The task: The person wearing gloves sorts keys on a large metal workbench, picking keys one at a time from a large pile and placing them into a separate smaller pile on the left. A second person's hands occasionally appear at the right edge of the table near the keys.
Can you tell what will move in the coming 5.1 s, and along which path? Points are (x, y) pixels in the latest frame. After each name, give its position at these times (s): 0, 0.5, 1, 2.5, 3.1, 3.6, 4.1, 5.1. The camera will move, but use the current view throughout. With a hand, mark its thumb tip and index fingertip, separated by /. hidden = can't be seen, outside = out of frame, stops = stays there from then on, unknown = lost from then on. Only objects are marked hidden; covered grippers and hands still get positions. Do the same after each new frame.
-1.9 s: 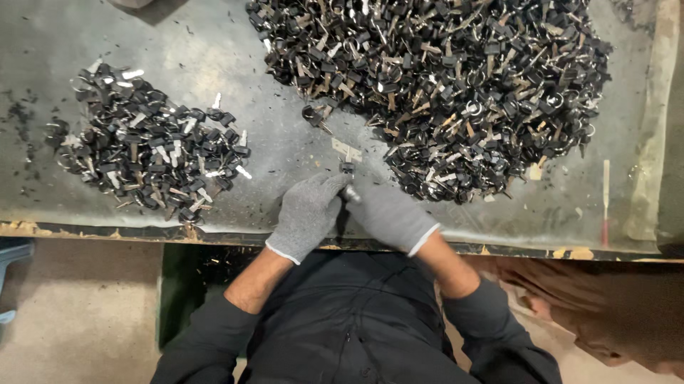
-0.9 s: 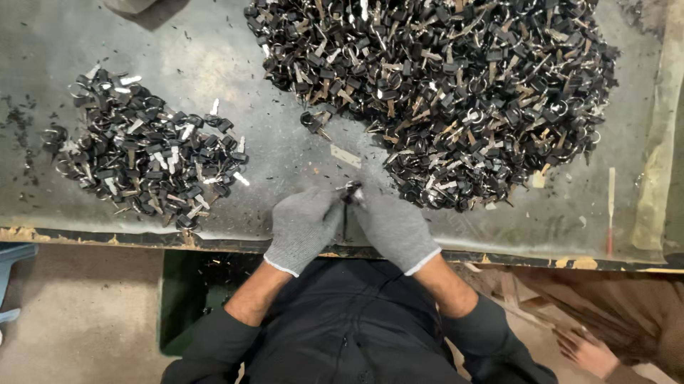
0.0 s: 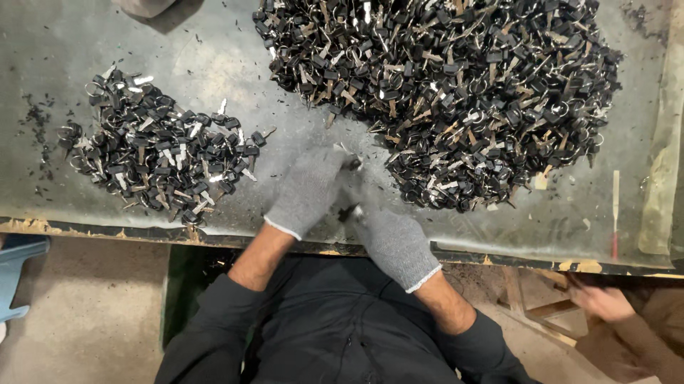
black-headed keys on a ring: (351, 162) (348, 175) (352, 178) (355, 178) (356, 178) (352, 177) (347, 171) (354, 184)
small metal hand tool: (356, 212) (359, 202) (361, 195) (358, 191) (357, 190) (355, 190) (347, 193) (356, 191)
left hand: (344, 178)/(346, 158) (339, 194)/(338, 172) (339, 198)/(342, 188) (343, 194)/(345, 179) (338, 198)/(342, 185) (338, 200)/(344, 182) (333, 198)/(345, 177) (342, 200)/(338, 199)
right hand: (360, 225)/(370, 189) (359, 217)/(366, 197) (355, 211)/(369, 177) (361, 203)/(371, 200) (350, 201)/(365, 185) (356, 198)/(370, 193) (348, 207)/(363, 197) (356, 206)/(372, 203)

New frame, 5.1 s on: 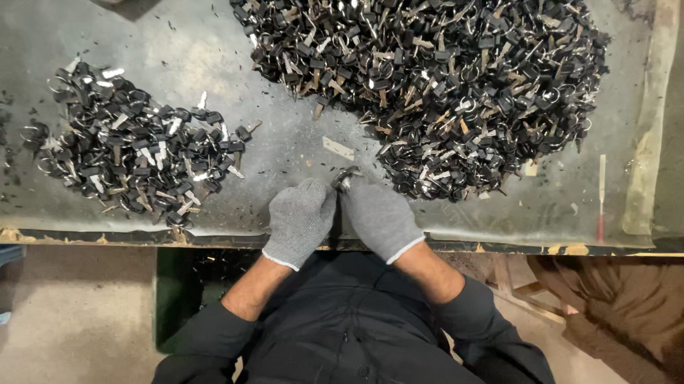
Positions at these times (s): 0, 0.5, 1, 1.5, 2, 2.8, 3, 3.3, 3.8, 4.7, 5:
black-headed keys on a ring: (344, 177) (346, 188) (337, 176) (338, 170) (341, 168) (345, 169) (342, 167) (347, 164) (347, 165) (342, 171) (249, 143)
small metal hand tool: (346, 183) (337, 213) (346, 182) (350, 188) (354, 187) (350, 178) (353, 180) (354, 178) (361, 168) (350, 183) (350, 184)
left hand: (333, 193)/(329, 193) (345, 177)/(356, 162) (330, 189)/(333, 177) (331, 192)/(333, 178) (332, 191)/(336, 178) (332, 188)/(336, 174) (333, 186)/(335, 174) (329, 184)/(331, 163) (330, 188)/(330, 166) (326, 193)/(323, 190) (321, 125)/(311, 111)
right hand: (348, 199)/(363, 195) (337, 227)/(349, 211) (342, 197)/(351, 168) (348, 202)/(359, 169) (356, 200)/(366, 177) (354, 189)/(363, 173) (352, 193)/(367, 182) (353, 194)/(362, 180) (354, 182)/(368, 170) (350, 196)/(364, 189) (349, 197)/(362, 182)

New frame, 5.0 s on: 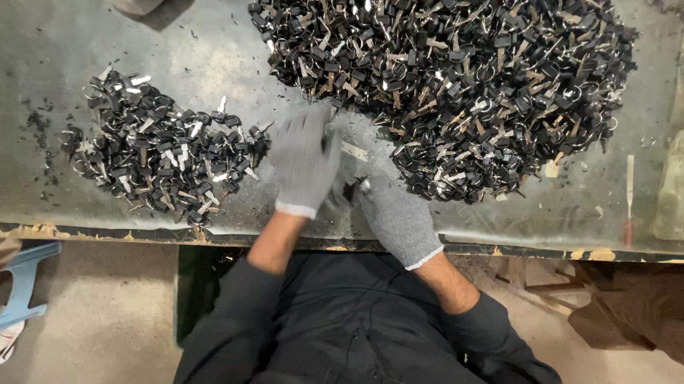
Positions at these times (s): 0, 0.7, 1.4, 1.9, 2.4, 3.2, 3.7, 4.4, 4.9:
small metal hand tool: (364, 186) (367, 184) (358, 176) (363, 172) (369, 188) (372, 175) (364, 179) (361, 170) (368, 180)
left hand: (335, 127)/(326, 114) (343, 183)/(340, 160) (341, 184)/(346, 168) (347, 180)/(349, 168) (343, 177)/(345, 161) (345, 183)/(348, 162) (343, 190)/(351, 171) (343, 178)/(349, 163) (344, 179)/(339, 137)
right hand: (363, 198)/(376, 183) (364, 201)/(375, 187) (367, 188)/(371, 180) (369, 200)/(373, 173) (373, 197)/(375, 167) (364, 187)/(384, 176) (370, 188)/(380, 180) (369, 175)/(377, 161) (366, 189)/(375, 175)

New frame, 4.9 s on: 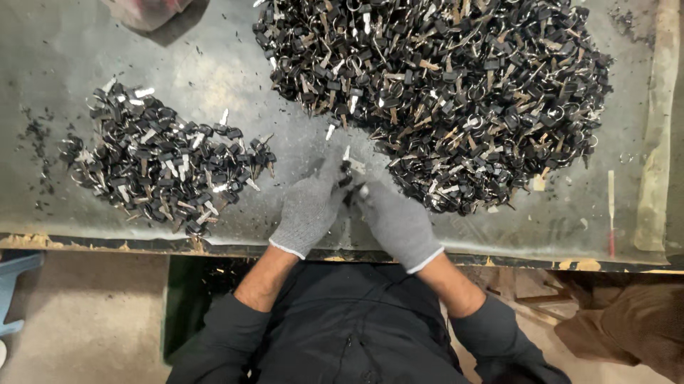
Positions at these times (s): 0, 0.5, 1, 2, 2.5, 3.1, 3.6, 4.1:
black-headed keys on a ring: (345, 171) (344, 168) (353, 172) (353, 186) (343, 182) (341, 183) (349, 172) (353, 174)
small metal hand tool: (363, 192) (354, 193) (362, 189) (366, 204) (343, 212) (359, 203) (367, 186) (352, 185)
left hand: (340, 191)/(336, 150) (339, 195)/(347, 176) (341, 198)/(339, 188) (339, 193)/(332, 189) (339, 188)/(341, 157) (334, 193)/(335, 178) (334, 199)/(341, 183) (336, 194)/(342, 179)
right hand: (362, 201)/(371, 187) (359, 204)/(363, 196) (359, 203)/(373, 168) (363, 213)/(370, 197) (346, 229)/(356, 194) (361, 217)/(370, 207) (358, 199)/(373, 189) (356, 193)/(366, 180)

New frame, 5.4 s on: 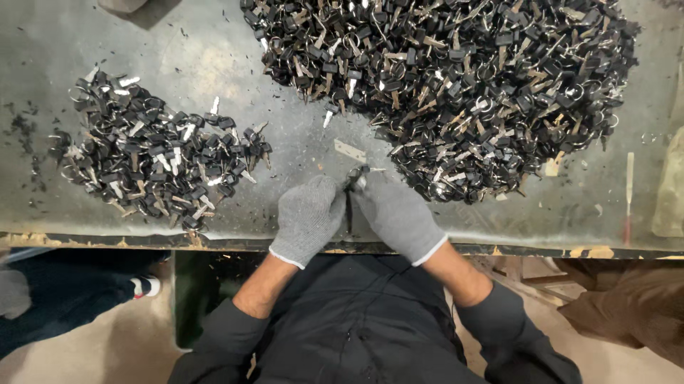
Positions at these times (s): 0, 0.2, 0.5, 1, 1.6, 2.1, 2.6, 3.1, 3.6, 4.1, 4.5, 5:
black-headed keys on a ring: (358, 173) (356, 176) (357, 170) (256, 124) stops
black-headed keys on a ring: (331, 110) (331, 110) (331, 110) (340, 138) (349, 170) (354, 168) (351, 163) (345, 168) (351, 159) (352, 174) stops
small metal hand tool: (361, 182) (358, 185) (360, 185) (361, 181) (364, 186) (360, 178) (356, 174) (356, 178) (360, 166) (352, 183) (362, 178) (361, 183)
left hand: (340, 196)/(334, 195) (343, 197)/(335, 193) (345, 196)/(339, 189) (336, 113)/(326, 89) (338, 181)/(335, 152) (340, 183)/(345, 168) (338, 183)/(344, 169) (333, 178)/(336, 159) (338, 183)/(334, 167) (342, 191)/(337, 190) (343, 191)/(344, 182) (345, 192)/(331, 193)
right hand: (352, 198)/(358, 190) (364, 196)/(375, 178) (361, 195)/(375, 165) (360, 195)/(369, 172) (361, 195)/(373, 159) (358, 191)/(373, 179) (360, 182)/(368, 173) (361, 185)/(371, 176) (360, 180)/(369, 174) (354, 196)/(364, 188) (363, 194)/(375, 173) (358, 196)/(368, 170)

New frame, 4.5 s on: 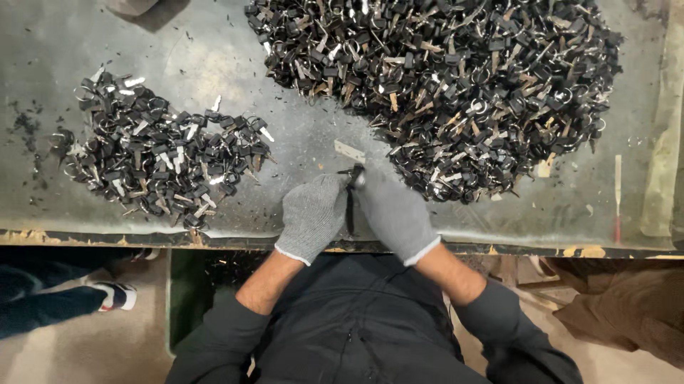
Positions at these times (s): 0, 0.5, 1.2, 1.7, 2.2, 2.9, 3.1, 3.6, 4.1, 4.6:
left hand: (341, 193)/(342, 184) (343, 194)/(330, 194) (341, 188)/(340, 171) (338, 187)/(341, 175) (343, 186)/(344, 174) (341, 186)/(341, 174) (340, 187)/(341, 173) (339, 188)/(345, 165) (336, 190)/(336, 162) (339, 196)/(334, 194)
right hand: (361, 196)/(373, 175) (357, 197)/(366, 172) (355, 205)/(370, 167) (362, 193)/(362, 177) (368, 187)/(377, 183) (360, 180)/(368, 174) (357, 190)/(366, 175) (358, 198)/(364, 184) (350, 193)/(361, 183) (363, 200)/(373, 186)

